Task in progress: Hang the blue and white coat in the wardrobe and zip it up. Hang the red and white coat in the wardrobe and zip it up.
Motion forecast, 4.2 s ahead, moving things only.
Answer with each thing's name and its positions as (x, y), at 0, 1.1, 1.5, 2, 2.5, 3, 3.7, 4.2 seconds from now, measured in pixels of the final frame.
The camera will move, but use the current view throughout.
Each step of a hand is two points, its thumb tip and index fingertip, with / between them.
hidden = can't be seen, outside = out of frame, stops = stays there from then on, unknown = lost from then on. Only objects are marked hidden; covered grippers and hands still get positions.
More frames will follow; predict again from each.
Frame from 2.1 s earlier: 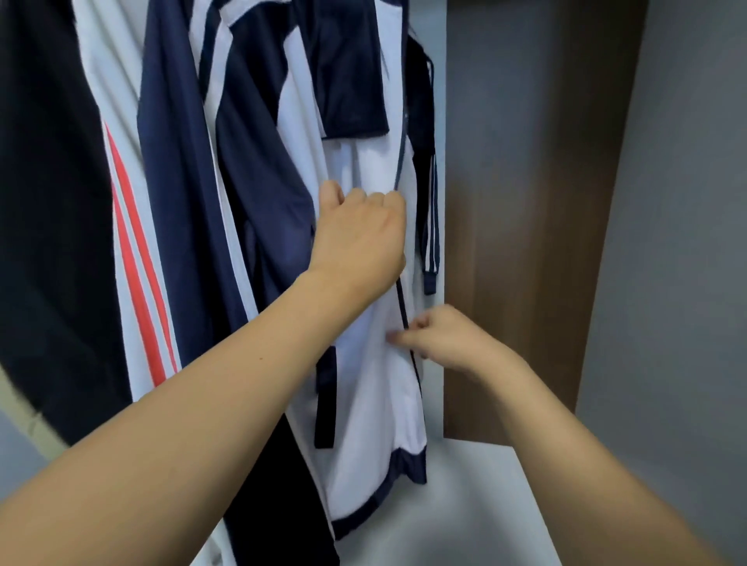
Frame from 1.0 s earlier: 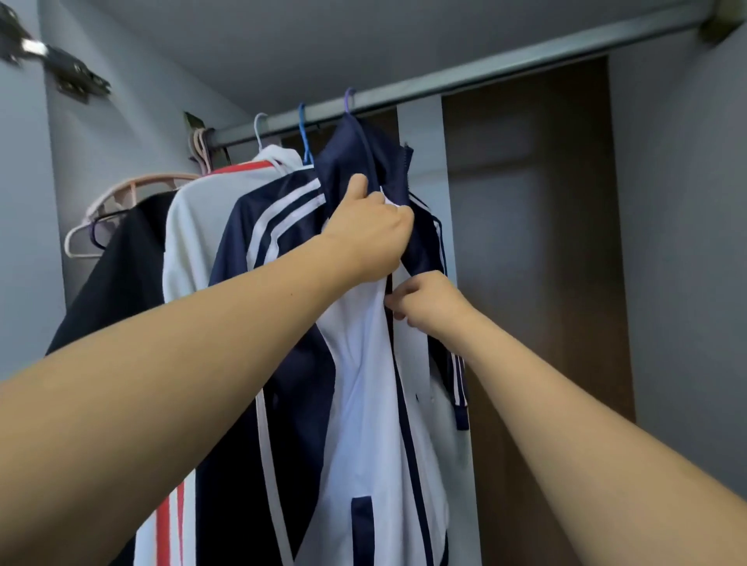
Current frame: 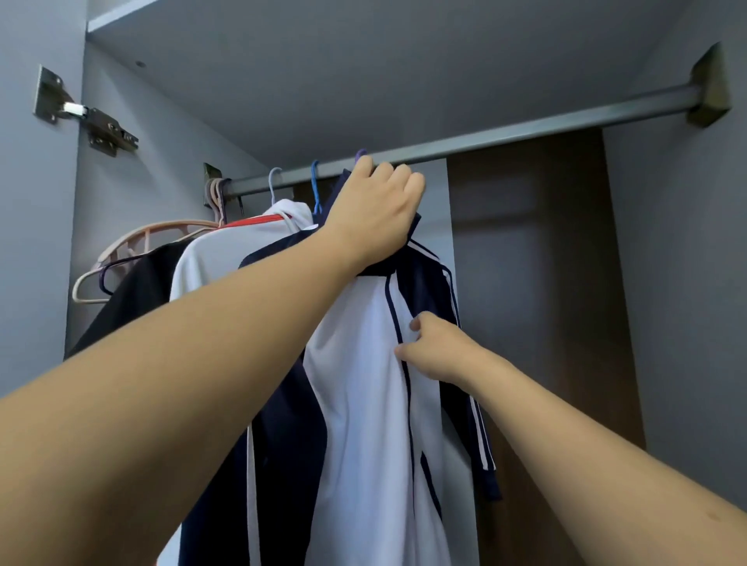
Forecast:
blue and white coat: (362, 391) (322, 271) stops
left hand: (392, 199)/(397, 201) (354, 3)/(346, 17) outside outside unknown
right hand: (404, 347)/(408, 335) (401, 46)/(413, 67) outside outside unknown

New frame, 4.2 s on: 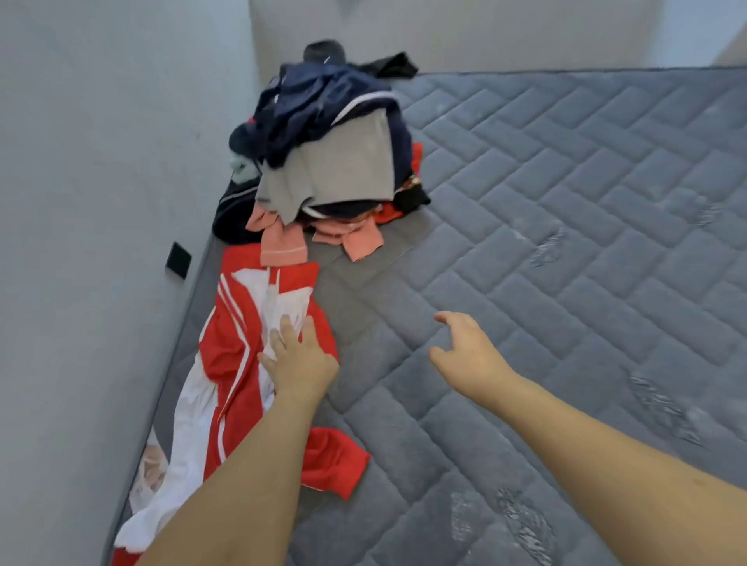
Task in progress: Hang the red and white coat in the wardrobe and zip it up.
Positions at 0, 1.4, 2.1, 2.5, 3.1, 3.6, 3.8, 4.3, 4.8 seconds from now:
red and white coat: (239, 379) (373, 420) outside hidden hidden hidden hidden hidden hidden
left hand: (322, 358)/(306, 318) (423, 396)/(417, 351) (643, 398)/(673, 384) unknown
right hand: (437, 346)/(438, 314) (443, 378)/(463, 370) outside unknown

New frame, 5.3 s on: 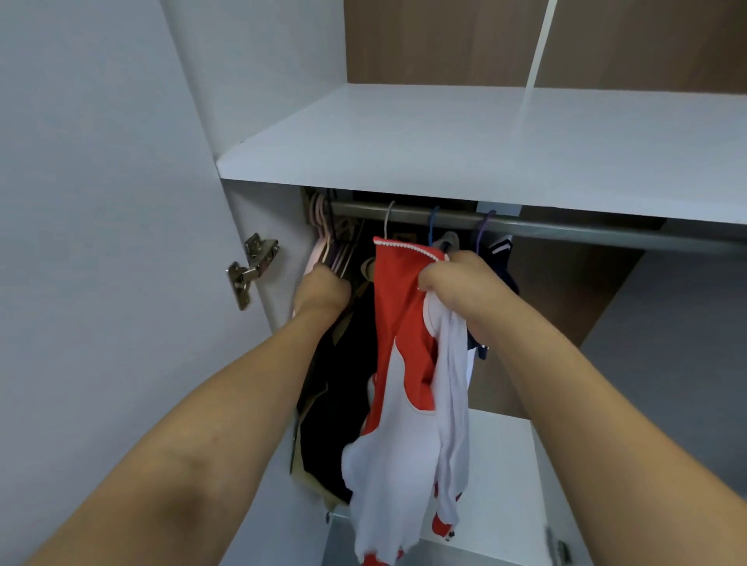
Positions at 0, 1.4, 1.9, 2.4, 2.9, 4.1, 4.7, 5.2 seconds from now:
red and white coat: (409, 403) (566, 515) (632, 538) outside outside outside outside outside
dark purple wire hanger: (338, 257) outside outside (647, 540) outside outside outside outside
left hand: (334, 284)/(329, 283) outside outside (563, 528)/(602, 556) (651, 525)/(695, 545) (530, 417)/(540, 403) (713, 339)/outside (639, 425)/(612, 379)
right hand: (427, 287)/(436, 279) (591, 356)/(571, 349) (656, 342)/(653, 353) outside outside outside outside outside

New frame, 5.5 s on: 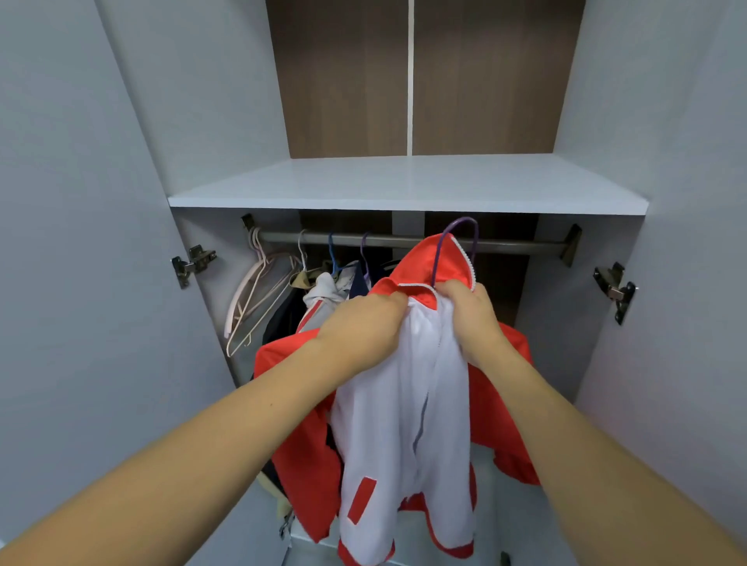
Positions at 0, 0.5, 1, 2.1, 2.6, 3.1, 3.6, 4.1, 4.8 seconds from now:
red and white coat: (403, 408) (372, 397) (373, 349) (379, 358) (374, 384) (376, 405) (377, 408) (376, 416) (375, 422)
dark purple wire hanger: (435, 274) (372, 257) (373, 240) hidden hidden hidden hidden hidden hidden
left hand: (390, 312)/(392, 312) (356, 298)/(359, 300) (372, 270)/(370, 272) (389, 387)/(393, 367) (394, 453)/(397, 437) (399, 463)/(399, 457) (402, 447)/(400, 440) (401, 442)/(400, 445) (405, 460)/(403, 462)
right hand: (433, 286)/(431, 296) (409, 306)/(405, 312) (412, 301)/(404, 293) (420, 382)/(418, 377) (423, 446)/(419, 439) (418, 469)/(417, 470) (420, 479)/(416, 471) (411, 484)/(411, 484) (414, 479)/(417, 478)

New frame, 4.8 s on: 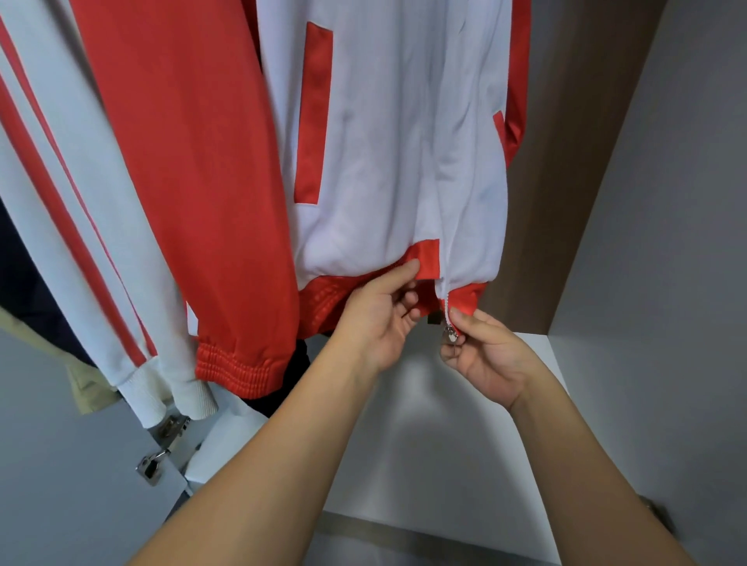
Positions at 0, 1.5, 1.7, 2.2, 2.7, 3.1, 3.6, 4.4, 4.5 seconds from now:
red and white coat: (338, 158) (339, 161) (340, 162) (351, 161) (350, 154) (356, 153) (353, 148) (359, 143) (361, 142)
left hand: (421, 266)/(418, 270) (413, 263)/(414, 254) (416, 265)/(415, 254) (417, 275)/(408, 281) (413, 275)/(407, 292) (421, 279)/(416, 270) (437, 299)/(424, 303) (447, 297)/(432, 292) (442, 290)/(430, 295)
right hand: (445, 315)/(452, 315) (445, 281)/(447, 281) (443, 280)/(447, 281) (444, 274)/(449, 279) (448, 270)/(455, 276) (450, 271)/(461, 280) (459, 272)/(464, 287) (457, 273)/(451, 283) (458, 274)/(459, 286)

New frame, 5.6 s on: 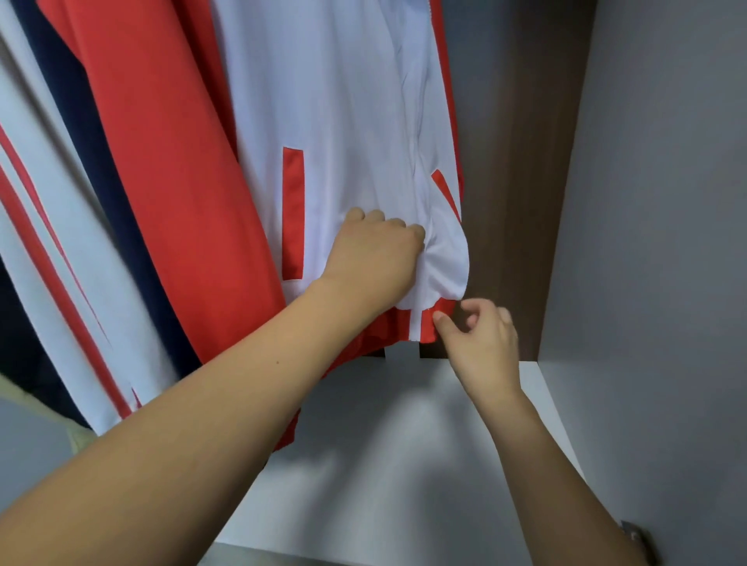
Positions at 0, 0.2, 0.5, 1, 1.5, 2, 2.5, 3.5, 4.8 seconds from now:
red and white coat: (321, 175) (312, 167) (307, 147) (297, 104) (295, 75) (305, 36) (312, 0) outside hidden
left hand: (398, 238)/(405, 239) (412, 221)/(415, 226) (397, 156)/(395, 168) (378, 65)/(390, 74) outside outside outside outside unknown
right hand: (437, 311)/(457, 307) (413, 280)/(423, 296) (433, 292)/(447, 301) (401, 214)/(422, 219) (377, 78)/(397, 92) outside outside/(364, 2) outside unknown

